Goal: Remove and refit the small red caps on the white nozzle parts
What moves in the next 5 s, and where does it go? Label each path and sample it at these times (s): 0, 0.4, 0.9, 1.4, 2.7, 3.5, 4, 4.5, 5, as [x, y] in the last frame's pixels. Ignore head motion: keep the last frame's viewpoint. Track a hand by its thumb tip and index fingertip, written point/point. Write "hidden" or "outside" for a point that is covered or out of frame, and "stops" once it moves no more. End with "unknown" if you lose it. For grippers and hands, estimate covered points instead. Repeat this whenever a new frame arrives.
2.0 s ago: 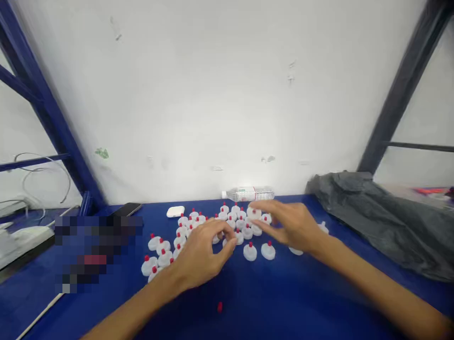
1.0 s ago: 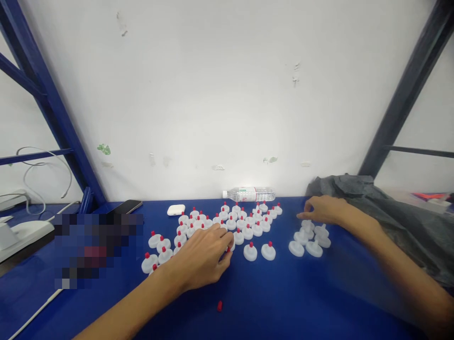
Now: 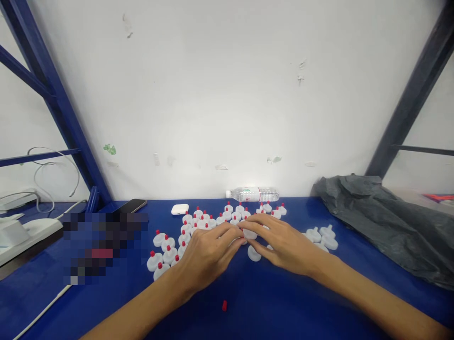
white nozzle part: [249, 232] [249, 234] [247, 249] [254, 230] [293, 212] stops
white nozzle part: [327, 231] [327, 231] [327, 231] [327, 231] [325, 232] [258, 219] [250, 231] [246, 253] [250, 243]
small red cap: hidden hidden hidden hidden [230, 239] [238, 226] [241, 231] [247, 258] [251, 243]
left hand: [239, 240]/[243, 238] [241, 237]/[245, 239] [256, 261]/[262, 234] [245, 234]/[248, 230] [231, 241]/[230, 243] [233, 232]/[240, 225] [241, 236]/[246, 229] [257, 268]/[256, 264] [247, 234]/[252, 249]
right hand: [251, 241]/[238, 228] [252, 242]/[241, 226] [251, 258]/[245, 252] [257, 238]/[248, 225] [320, 230]/[327, 233] [257, 224]/[253, 212] [250, 240]/[244, 221] [246, 263]/[237, 244] [251, 248]/[244, 236]

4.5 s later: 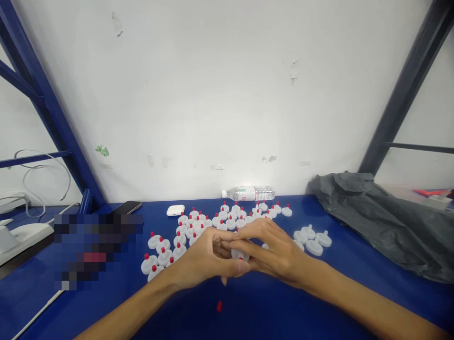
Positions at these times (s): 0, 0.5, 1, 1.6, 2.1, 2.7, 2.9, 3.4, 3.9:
white nozzle part: [240, 253] [244, 243] [285, 204] [283, 221] stops
white nozzle part: [308, 232] [308, 232] [308, 232] [308, 232] [304, 230] [266, 200] [249, 221] [243, 234] [240, 245]
small red cap: [240, 259] [245, 243] [283, 200] [284, 216] stops
left hand: [250, 268]/[250, 264] [240, 235]/[246, 249] [221, 255]/[214, 255] [217, 254]/[212, 255] [213, 253]/[210, 257] [216, 242]/[215, 245] [227, 236]/[228, 236] [232, 237]/[237, 237] [250, 262]/[243, 218]
right hand: [240, 263]/[230, 245] [245, 248]/[238, 236] [284, 204]/[285, 204] [298, 223]/[299, 219] [306, 230]/[295, 223] [265, 204]/[259, 196] [248, 230]/[244, 213] [242, 244]/[238, 227] [247, 251]/[236, 239]

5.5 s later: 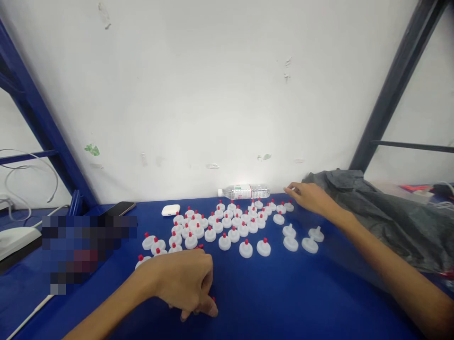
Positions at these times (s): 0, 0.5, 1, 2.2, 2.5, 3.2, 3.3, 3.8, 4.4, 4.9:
white nozzle part: [289, 231] [289, 231] [287, 230] [238, 231] [239, 231] [232, 242] [233, 244] [265, 210] [274, 230] [274, 230]
white nozzle part: [290, 244] [290, 244] [290, 244] [290, 244] [290, 244] [290, 244] [290, 244] [290, 244] [290, 244] [276, 224]
small red cap: [214, 301] [221, 278] [226, 262] [230, 227] [232, 231] hidden hidden hidden [275, 223] [275, 223]
left hand: [212, 317]/[189, 319] [212, 289]/[197, 291] [224, 266]/[215, 274] [227, 230]/[233, 223] [232, 233]/[235, 231] [247, 258]/[252, 240] [248, 259]/[253, 243] [206, 235]/[197, 247] [208, 256]/[202, 263] [223, 250]/[222, 252]
right hand: [286, 189]/[287, 193] [276, 208]/[288, 213] [287, 234]/[287, 229] [239, 241]/[231, 223] [238, 240]/[233, 227] [242, 250]/[230, 245] [241, 252]/[231, 246] [260, 211]/[255, 208] [274, 222]/[290, 229] [276, 230]/[277, 225]

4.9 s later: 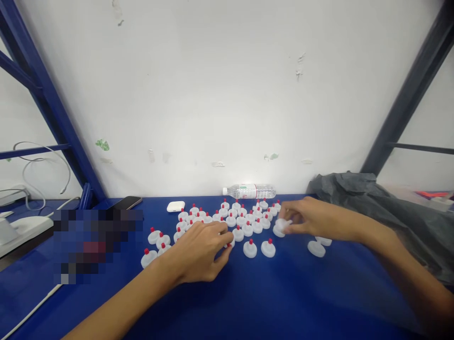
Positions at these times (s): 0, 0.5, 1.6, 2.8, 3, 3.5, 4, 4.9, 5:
white nozzle part: [282, 225] [248, 235] [242, 247] [297, 221] stops
white nozzle part: [323, 240] [323, 240] [323, 240] [323, 240] [323, 240] [321, 233] [271, 204] [248, 230] [247, 232]
small red cap: [231, 245] [235, 235] [241, 253] [292, 220] [298, 216] stops
small red cap: hidden hidden hidden hidden hidden hidden [225, 228] [234, 241] [236, 243]
left hand: [228, 248]/[227, 250] [232, 238]/[235, 238] [252, 264]/[260, 242] [205, 239]/[203, 242] [205, 238]/[203, 243] [215, 236]/[217, 239] [220, 231]/[222, 232] [221, 236]/[240, 230] [222, 235]/[241, 230]
right hand: [282, 230]/[283, 226] [249, 246]/[245, 231] [246, 253]/[237, 238] [295, 221]/[294, 216] [296, 218]/[298, 211] [322, 236]/[315, 230] [268, 210]/[260, 201] [247, 236]/[244, 222] [245, 240]/[243, 225]

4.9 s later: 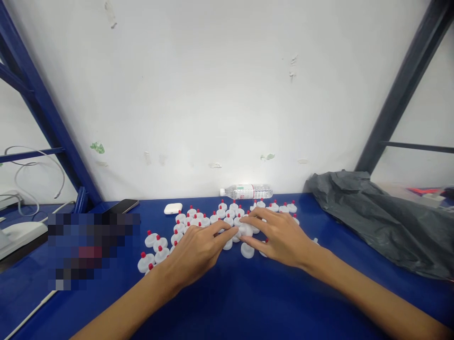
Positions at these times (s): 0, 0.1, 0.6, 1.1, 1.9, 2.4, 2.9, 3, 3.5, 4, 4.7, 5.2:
white nozzle part: [245, 230] [243, 233] [239, 246] [238, 250] [274, 190] [301, 208] [299, 218] stops
white nozzle part: [315, 242] [315, 242] [315, 242] [315, 242] [315, 242] [315, 242] [315, 242] [315, 242] [305, 237] [274, 209] [247, 227] [246, 231]
small red cap: [232, 242] [233, 244] [241, 254] [241, 259] hidden hidden hidden hidden hidden hidden [302, 211] [302, 211]
small red cap: hidden hidden hidden hidden hidden hidden hidden [199, 255] [199, 255] [205, 251] [213, 246] [215, 246]
left hand: [219, 237]/[237, 231] [220, 236]/[238, 231] [250, 266]/[251, 234] [252, 280]/[256, 251] [210, 242]/[204, 244] [203, 240]/[202, 244] [191, 243]/[200, 246] [187, 243]/[198, 245] [196, 243]/[194, 249] [201, 252]/[198, 253] [210, 246]/[211, 250] [211, 246]/[213, 249]
right hand: [244, 237]/[241, 223] [242, 240]/[240, 226] [243, 251]/[233, 236] [240, 260]/[233, 239] [271, 194]/[269, 187] [301, 208]/[301, 205] [298, 214]/[306, 216] [305, 232]/[307, 228] [312, 247]/[300, 236] [272, 213]/[270, 210] [249, 235]/[239, 224] [248, 239]/[238, 231]

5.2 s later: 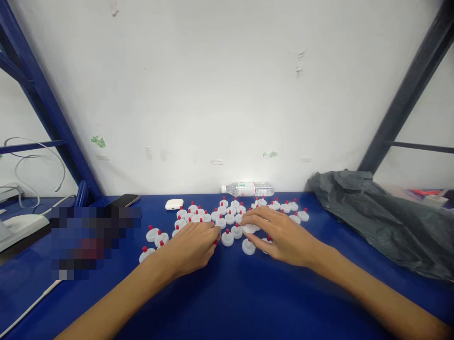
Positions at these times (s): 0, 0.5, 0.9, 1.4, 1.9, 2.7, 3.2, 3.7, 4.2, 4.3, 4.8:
white nozzle part: [250, 228] [248, 227] [246, 230] [245, 230] [245, 232] [248, 224] [248, 224] [256, 210] [266, 195] [265, 197] [280, 184]
small red cap: [216, 242] [220, 233] [234, 226] [238, 227] [238, 226] [239, 224] hidden hidden hidden hidden hidden
left hand: [212, 242]/[214, 245] [215, 238]/[221, 238] [232, 228]/[239, 228] [236, 228]/[243, 226] [238, 231]/[244, 228] [239, 225]/[239, 227] [239, 223]/[238, 225] [237, 219]/[235, 221] [235, 220]/[235, 223] stops
right hand: [251, 235]/[240, 228] [249, 236]/[239, 226] [248, 240]/[242, 231] [245, 240]/[242, 226] [245, 243]/[240, 225] [248, 237]/[237, 214] [250, 234]/[239, 215] [255, 216]/[248, 199] [276, 184]/[269, 189] [275, 186]/[268, 189] [280, 181]/[276, 174]

